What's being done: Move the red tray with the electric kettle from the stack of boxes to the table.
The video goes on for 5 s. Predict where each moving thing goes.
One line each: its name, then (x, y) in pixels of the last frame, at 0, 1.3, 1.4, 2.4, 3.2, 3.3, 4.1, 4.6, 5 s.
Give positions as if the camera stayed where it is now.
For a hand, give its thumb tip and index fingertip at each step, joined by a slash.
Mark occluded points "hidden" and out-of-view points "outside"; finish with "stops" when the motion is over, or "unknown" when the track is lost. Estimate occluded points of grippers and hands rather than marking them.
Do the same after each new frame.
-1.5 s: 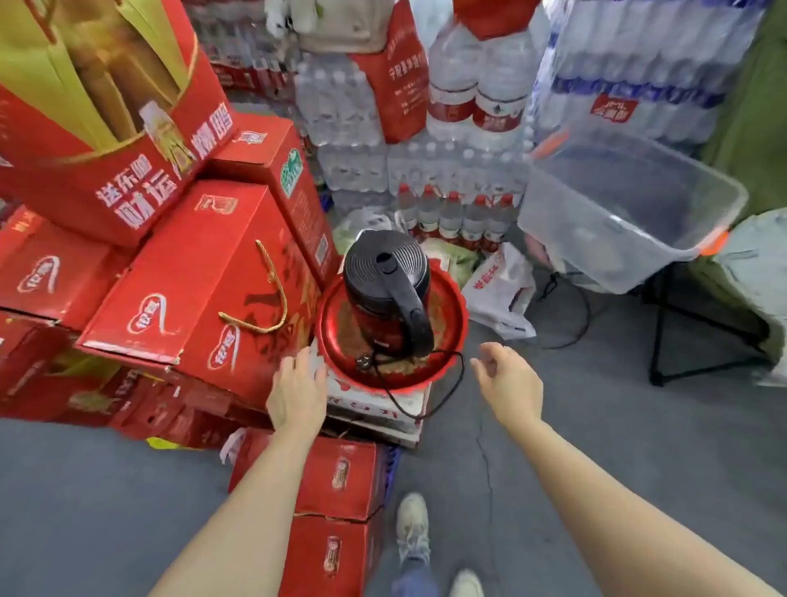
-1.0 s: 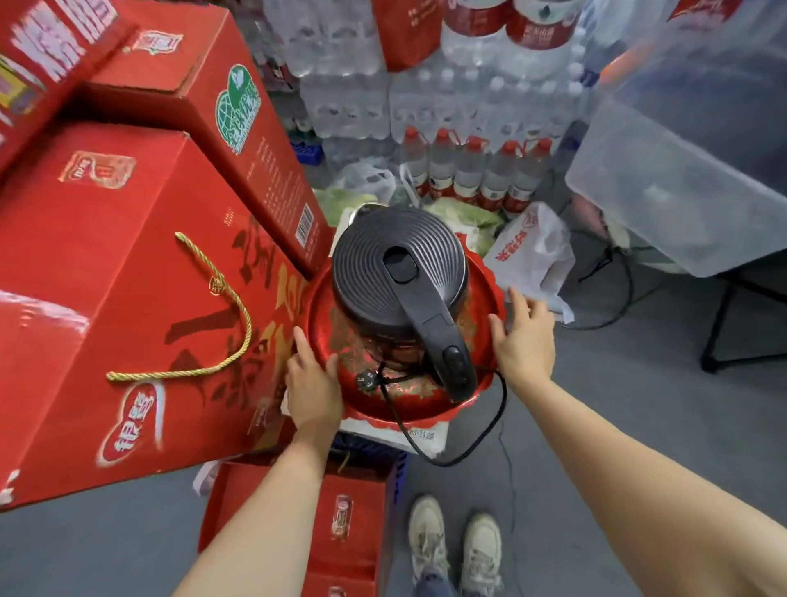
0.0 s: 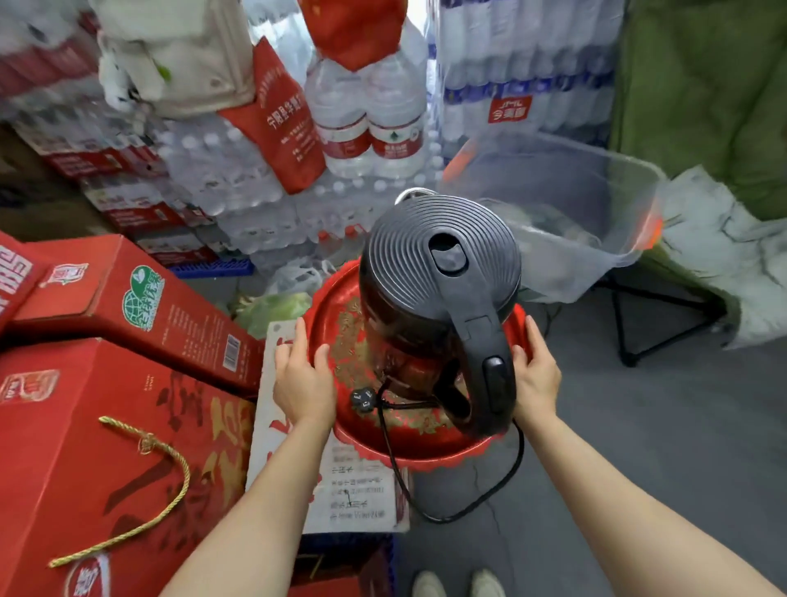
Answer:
red round tray: (412, 375) outside outside outside outside outside outside outside outside
red and black electric kettle: (439, 302) outside outside outside outside outside outside outside outside
black kettle base with cord: (418, 400) outside outside outside outside outside outside outside outside
left hand: (322, 342)/(298, 316) outside outside outside outside outside outside outside outside
right hand: (520, 347)/(529, 316) outside outside outside outside outside outside outside outside

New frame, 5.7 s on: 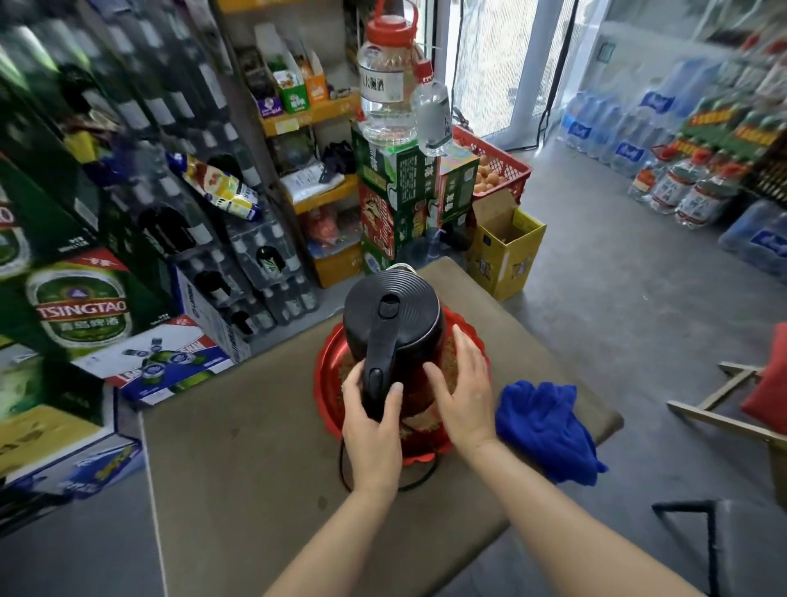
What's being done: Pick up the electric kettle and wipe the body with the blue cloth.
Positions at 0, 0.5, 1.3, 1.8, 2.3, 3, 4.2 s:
red and black electric kettle: (392, 338) (399, 335) (326, 333) (170, 342) outside outside outside
blue cloth: (547, 428) (547, 428) (493, 372) (226, 403) (154, 358) (234, 302) (138, 173)
left hand: (400, 382)/(375, 358) (369, 282)/(345, 266) (226, 246)/(204, 232) outside unknown
right hand: (429, 358)/(455, 324) (421, 315)/(443, 277) (507, 353)/(495, 337) (193, 483)/(190, 405) (78, 224)/(146, 186) (148, 176)/(180, 197) outside/(25, 75)

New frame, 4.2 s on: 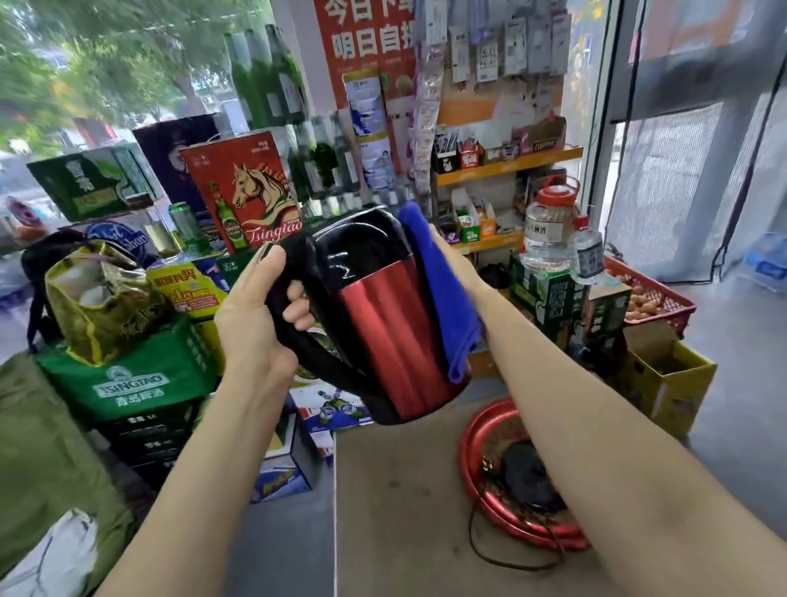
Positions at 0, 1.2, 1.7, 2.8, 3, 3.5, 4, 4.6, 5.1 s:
red and black electric kettle: (384, 316) (369, 331) (367, 361) (376, 429) (386, 439) (401, 452) (401, 452) (396, 466) (373, 428)
blue cloth: (443, 289) (411, 357) (428, 400) (443, 477) (459, 475) (498, 551) (414, 588) (300, 562) (352, 456)
left hand: (287, 252)/(292, 255) (327, 279)/(309, 269) (325, 310)/(307, 297) (394, 419)/(362, 407) (421, 437)/(382, 421) (447, 486)/(407, 454) (406, 553)/(422, 535) (286, 529)/(294, 529) (416, 482)/(395, 430)
right hand: (419, 225)/(408, 249) (385, 338)/(409, 312) (420, 336)/(420, 355) (449, 436)/(438, 439) (468, 443)/(456, 444) (481, 493)/(466, 489) (400, 526)/(387, 521) (409, 500)/(433, 448) (402, 386)/(412, 357)

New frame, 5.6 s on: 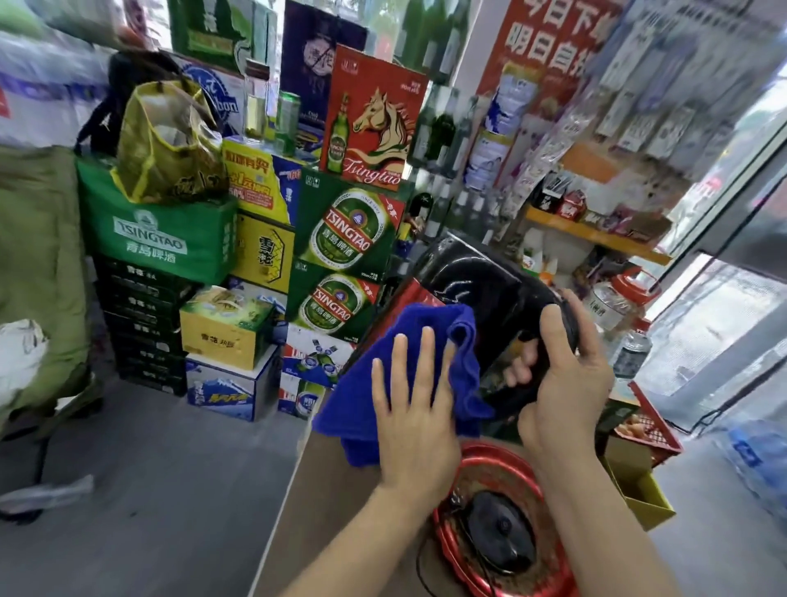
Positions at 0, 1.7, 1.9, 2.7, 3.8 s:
red and black electric kettle: (449, 326) (494, 277) (501, 261) (505, 285) (518, 291)
blue cloth: (400, 382) hidden (461, 401) (424, 277) (481, 424)
right hand: (540, 309)/(560, 284) (703, 232)/(697, 235) (659, 243)/(661, 236) (620, 250)/(643, 237) (649, 277)/(682, 258)

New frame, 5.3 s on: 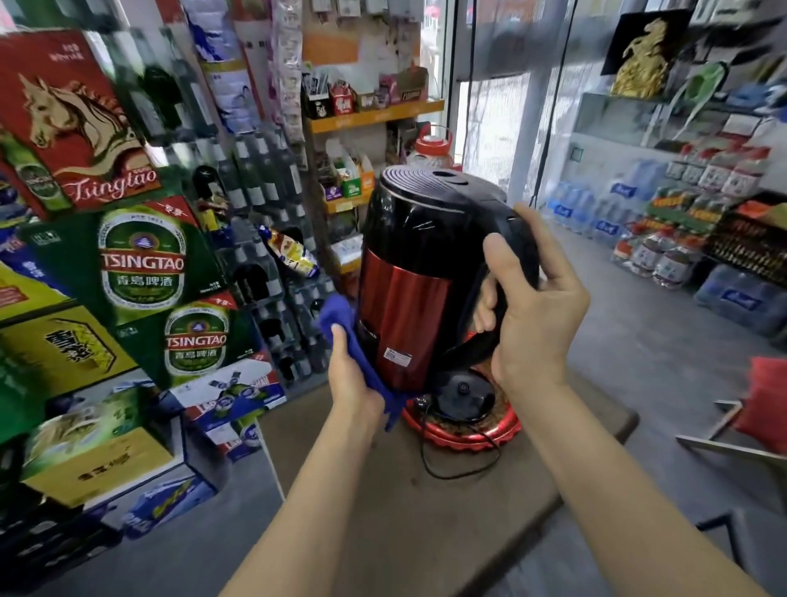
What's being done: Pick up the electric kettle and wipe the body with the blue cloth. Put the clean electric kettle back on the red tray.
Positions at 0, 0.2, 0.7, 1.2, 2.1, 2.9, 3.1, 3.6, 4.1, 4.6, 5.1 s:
red and black electric kettle: (427, 281) (406, 320) (360, 408) (368, 425) (375, 425) (384, 462) (376, 454) (373, 425) (355, 400) (370, 408) (405, 359)
blue cloth: (359, 357) (410, 450) (328, 557) outside (405, 479) (356, 415) (384, 413) (413, 471) (387, 430) (519, 462) (551, 439)
left hand: (343, 319)/(373, 315) (363, 393)/(390, 396) (304, 507)/(325, 519) (359, 542)/(381, 561) (399, 438)/(338, 385) (358, 497)/(387, 421) (355, 495)/(375, 412) (362, 461)/(365, 384) (337, 385)/(323, 371) (339, 385)/(329, 368) (388, 346)/(365, 318)
right hand: (490, 241)/(515, 205) (452, 280)/(472, 252) (367, 411)/(383, 382) (399, 486)/(407, 441) (410, 453)/(409, 440) (360, 397)/(354, 421) (373, 406)/(363, 431) (402, 468)/(414, 446) (384, 465)/(390, 428) (543, 454)/(541, 429) (566, 441)/(562, 422)

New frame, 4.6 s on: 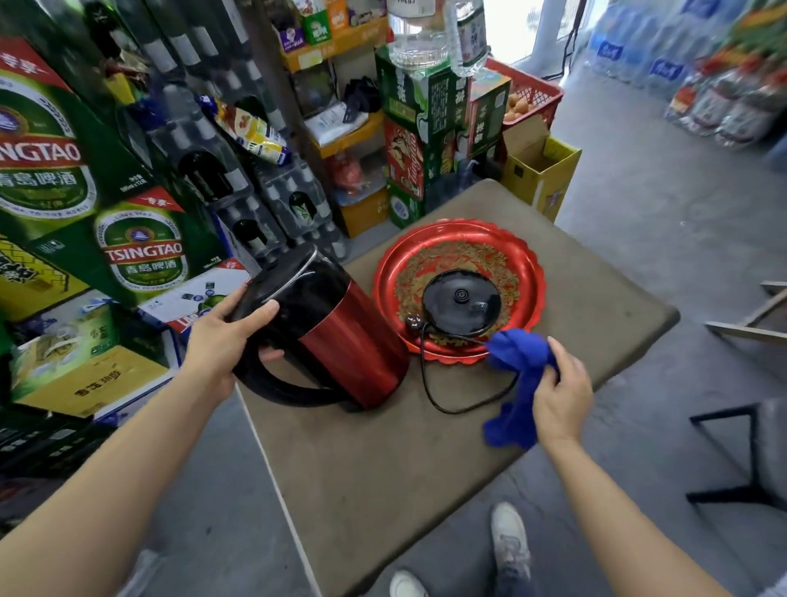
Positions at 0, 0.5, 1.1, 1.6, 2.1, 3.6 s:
red round tray: (460, 291) (460, 291) (460, 291) (460, 291) (460, 291) (334, 354)
red and black electric kettle: (326, 330) (364, 266) (468, 236) (469, 249) (462, 218) (309, 282)
blue cloth: (519, 384) (563, 351) stops
black kettle base with cord: (461, 303) (461, 303) (461, 303) (461, 303) (461, 303) (333, 348)
left hand: (278, 305)/(264, 282) (333, 248)/(302, 209) (449, 233)/(423, 187) (427, 275)/(418, 210) (439, 233)/(418, 184) (269, 399)/(234, 366)
right hand: (551, 371)/(551, 341) (582, 350)/(579, 328) (480, 274)/(516, 210) (469, 293)/(509, 221) (468, 257)/(499, 189) (394, 305)/(387, 273)

